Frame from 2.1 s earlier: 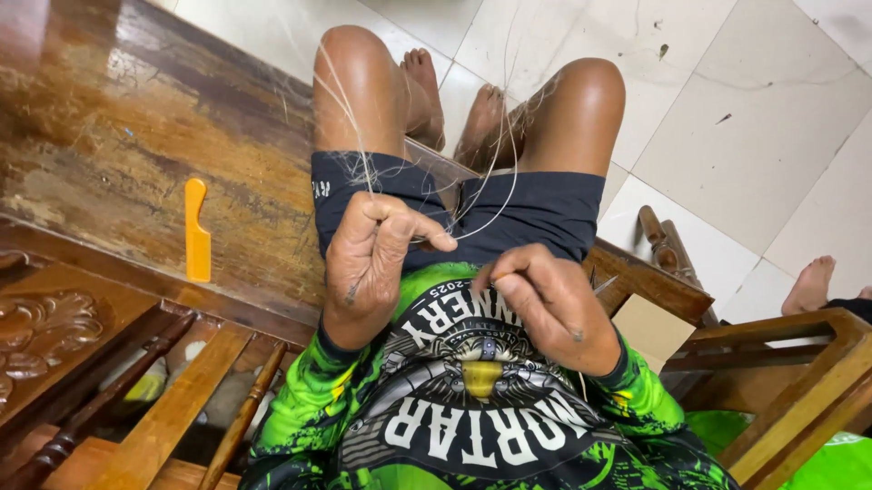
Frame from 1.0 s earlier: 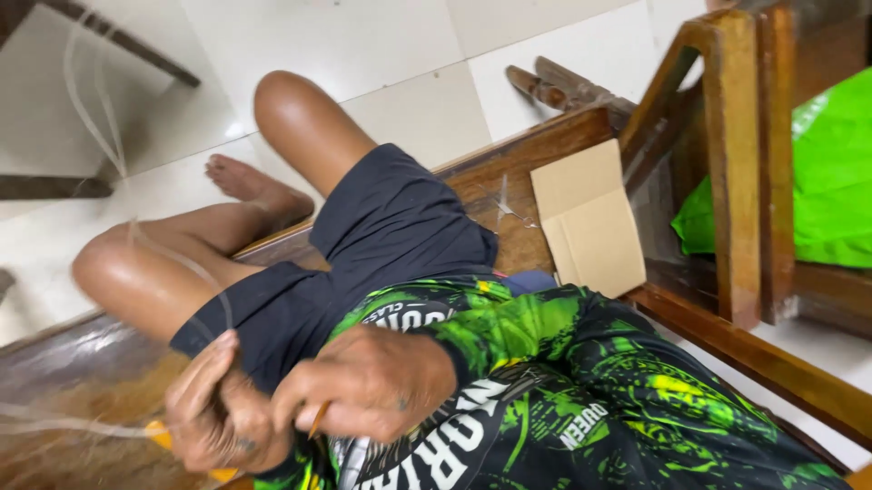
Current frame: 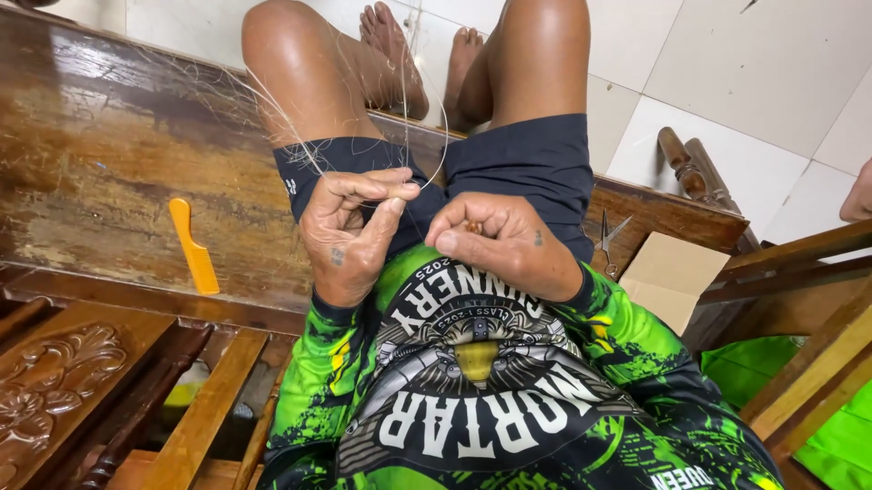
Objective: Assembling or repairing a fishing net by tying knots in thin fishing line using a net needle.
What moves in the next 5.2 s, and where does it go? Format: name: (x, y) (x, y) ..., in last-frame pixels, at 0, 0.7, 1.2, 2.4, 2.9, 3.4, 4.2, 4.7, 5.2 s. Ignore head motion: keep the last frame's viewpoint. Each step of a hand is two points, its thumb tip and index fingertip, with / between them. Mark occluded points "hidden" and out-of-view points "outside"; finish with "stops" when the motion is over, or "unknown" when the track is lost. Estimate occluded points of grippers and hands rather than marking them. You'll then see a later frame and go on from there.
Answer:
clear fishing net with white edge line: (334, 150) (334, 155) (336, 156) (323, 158) (338, 171) (325, 176) (307, 182) (291, 191) (297, 192)
orange net needle: (473, 227) (472, 226) hidden (461, 207) (498, 266) (440, 336) hidden hidden hidden
left hand: (404, 194)/(381, 199) (403, 197)/(391, 190) (384, 196)/(379, 197) (378, 213)/(376, 198) (398, 232)/(409, 210) (443, 236)/(416, 231) (329, 231)/(369, 218) (292, 238)/(340, 205) (316, 256)/(360, 192)
right hand: (438, 239)/(424, 236) (437, 241)/(429, 240) (439, 251)/(427, 249) (422, 202)/(406, 184) (448, 264)/(445, 262) (420, 294)/(405, 275) (549, 275)/(505, 248) (478, 275)/(470, 250) (529, 266)/(517, 281)

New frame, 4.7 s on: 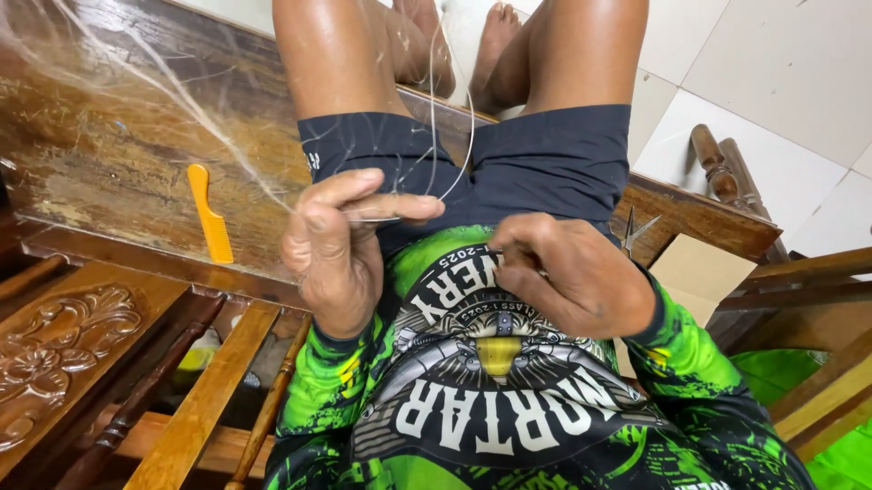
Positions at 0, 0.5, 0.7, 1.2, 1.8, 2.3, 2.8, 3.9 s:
clear fishing net with white edge line: (320, 163) (328, 165) (331, 167) (335, 169) (344, 169) (346, 173) (371, 163) (378, 129)
orange net needle: hidden hidden hidden (497, 210) (450, 258) (433, 271) (468, 371) hidden
left hand: (318, 213)/(369, 182) (345, 235)/(393, 170) (350, 241)/(394, 172) (382, 252)/(416, 186) (391, 246)/(439, 193) (401, 243)/(448, 195) (415, 224)/(467, 178) (457, 202)/(441, 167)
right hand: (505, 266)/(499, 239) (574, 265)/(558, 279) (553, 284)/(569, 302) (491, 192)/(467, 207) (462, 240)/(468, 239) (435, 276)/(432, 246) (539, 482)/(549, 483) outside

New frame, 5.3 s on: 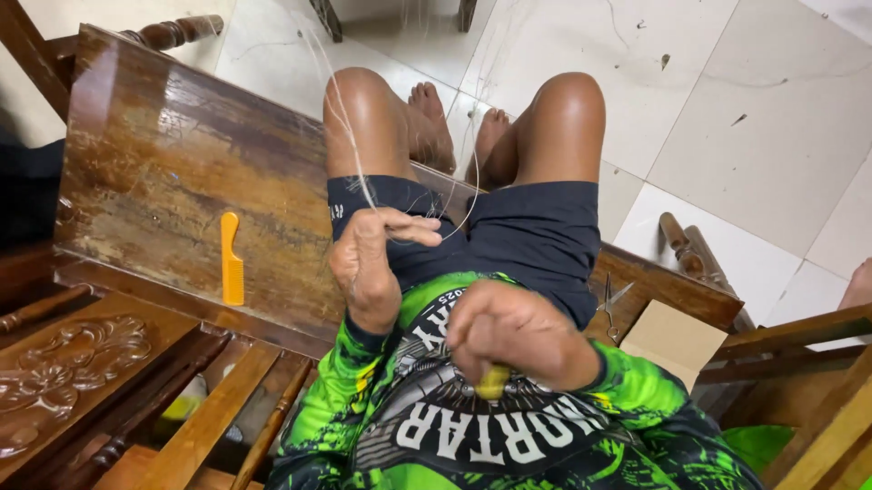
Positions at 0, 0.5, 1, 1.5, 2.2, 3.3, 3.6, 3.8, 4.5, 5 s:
clear fishing net with white edge line: (375, 184) (380, 192) (390, 199) (412, 196) (414, 195) (385, 195) (396, 194) (390, 196) (408, 179) (384, 174)
orange net needle: hidden (456, 248) hidden hidden hidden (834, 415) (801, 448) (790, 445) hidden hidden
left hand: (366, 220)/(410, 223) (355, 248)/(418, 229) (375, 246)/(437, 226) (408, 245)/(453, 228) (455, 260)/(458, 229) (446, 242)/(448, 247) (445, 239)/(455, 243) (435, 244)/(445, 245) (451, 229)/(458, 228) (421, 190)/(428, 195)
right hand: (474, 335)/(453, 344) (468, 247)/(457, 242) (459, 258)/(449, 252) (449, 286)/(441, 272) (547, 277)/(537, 284) (718, 421)/(752, 429) (702, 452)/(722, 450) (694, 436)/(715, 449) (463, 240)/(460, 228) (465, 247)/(460, 253)

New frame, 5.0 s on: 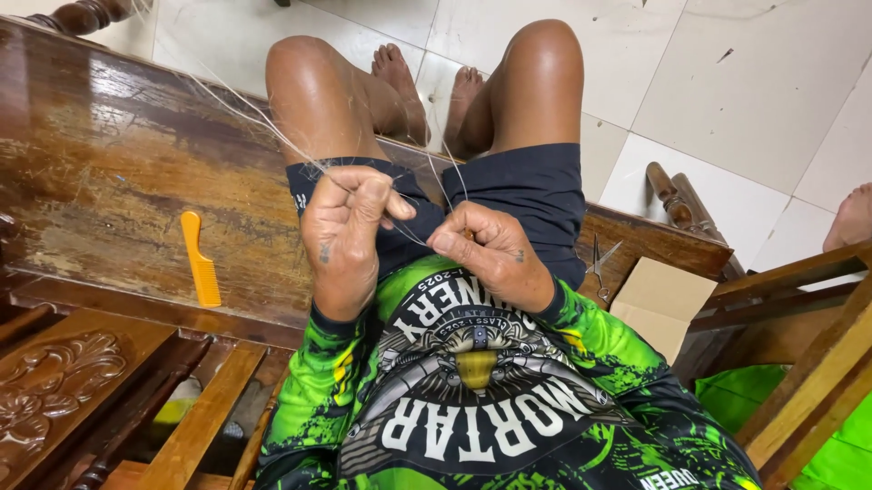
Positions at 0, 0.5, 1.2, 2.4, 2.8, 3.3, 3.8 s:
clear fishing net with white edge line: (334, 163) (332, 166) (324, 191) (154, 300) (206, 231) (322, 120) (361, 111)
orange net needle: hidden hidden (485, 191) hidden (751, 62) (608, 71) (612, 67)
left hand: (376, 178)/(386, 181) (358, 190)/(384, 172) (344, 233)/(375, 229) outside outside (165, 158)/(182, 149) (196, 109)/(210, 100)
right hand: (434, 233)/(430, 240) (457, 235)/(451, 240) (459, 214)/(436, 199) outside (723, 49)/(671, 98) (582, 66)/(554, 66) (562, 76)/(545, 83)

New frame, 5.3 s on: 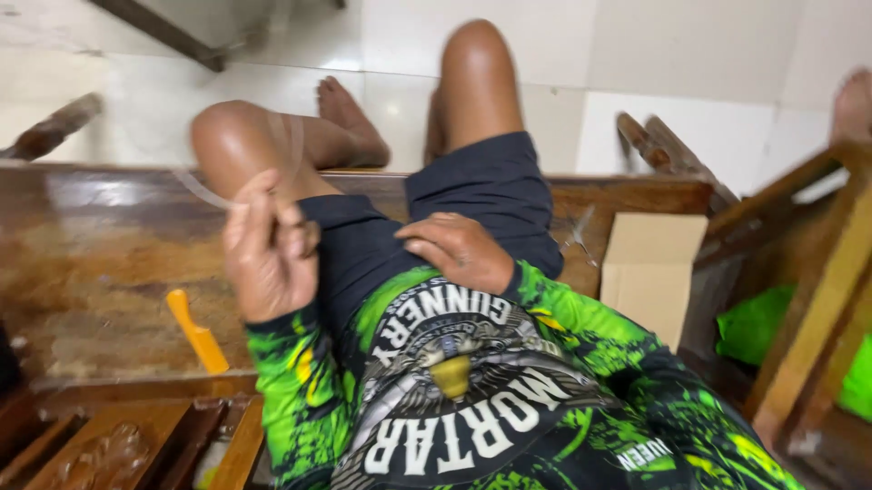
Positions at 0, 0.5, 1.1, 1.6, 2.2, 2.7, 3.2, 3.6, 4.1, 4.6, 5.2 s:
clear fishing net with white edge line: (252, 184) (238, 180) (257, 175) (246, 192) (230, 184) (219, 215) (204, 263) (235, 269) (247, 272) (223, 297) (271, 217)
small metal scissors: (578, 235) (594, 224) (557, 243) (335, 296) (302, 287) (325, 281) (336, 272) (327, 294) (320, 306) (326, 299) hidden
left hand: (259, 196)/(268, 173) (234, 249)/(245, 229) (253, 255)/(266, 234) (280, 248)/(297, 240) (247, 250)/(266, 243) (240, 251)/(263, 234) (205, 294)/(242, 269) (234, 294)/(277, 268) (265, 301)/(310, 266) (250, 315)/(300, 266) (299, 237)/(306, 223)
right hand: (410, 244)/(397, 233) (578, 229)/(585, 225) (557, 256)/(563, 251) (368, 274)/(363, 265) (355, 278)/(360, 269) (362, 294)/(365, 277) (388, 272)/(380, 253) (390, 289)/(373, 266) (380, 303)/(354, 283) (374, 309)/(361, 288) (572, 238)/(573, 232)

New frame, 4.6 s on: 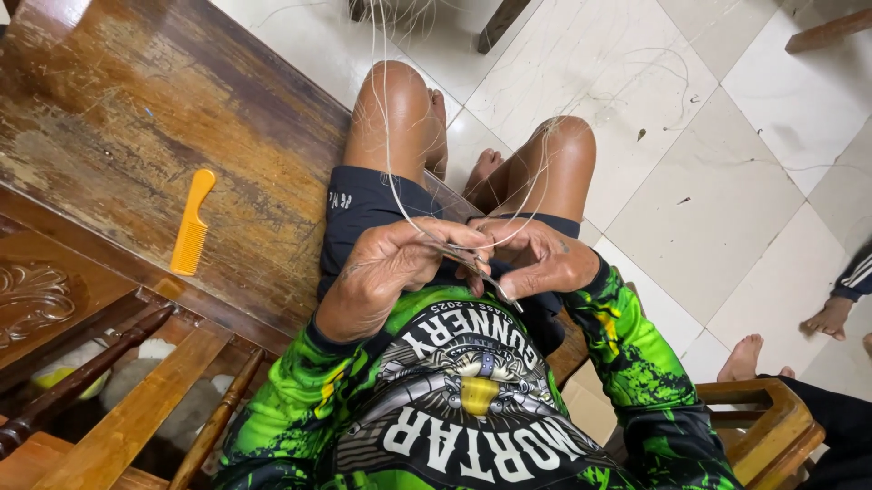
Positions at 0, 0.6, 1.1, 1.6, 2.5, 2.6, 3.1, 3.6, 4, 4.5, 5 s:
clear fishing net with white edge line: (416, 204) (427, 166) (531, 208) (550, 211) (421, 227) (402, 226) (365, 184) (345, 127) (362, 14) (426, 41) (319, 95)
left hand: (441, 233)/(488, 223) (438, 196)/(446, 189) (539, 260)/(542, 257) (461, 132)/(479, 185) (197, 203)/(235, 191) (141, 201)/(180, 189) (63, 183)/(103, 163) (161, 138)/(186, 105) outside outside (201, 79)/(214, 68)
right hand: (496, 292)/(478, 269) (556, 334)/(559, 330) (590, 315)/(579, 311) (692, 247)/(675, 253) (731, 268)/(709, 289) (716, 265)/(690, 288) (672, 244)/(645, 263) (627, 188)/(617, 185) (645, 143)/(631, 136) (706, 189)/(691, 172) (643, 194)/(643, 195)

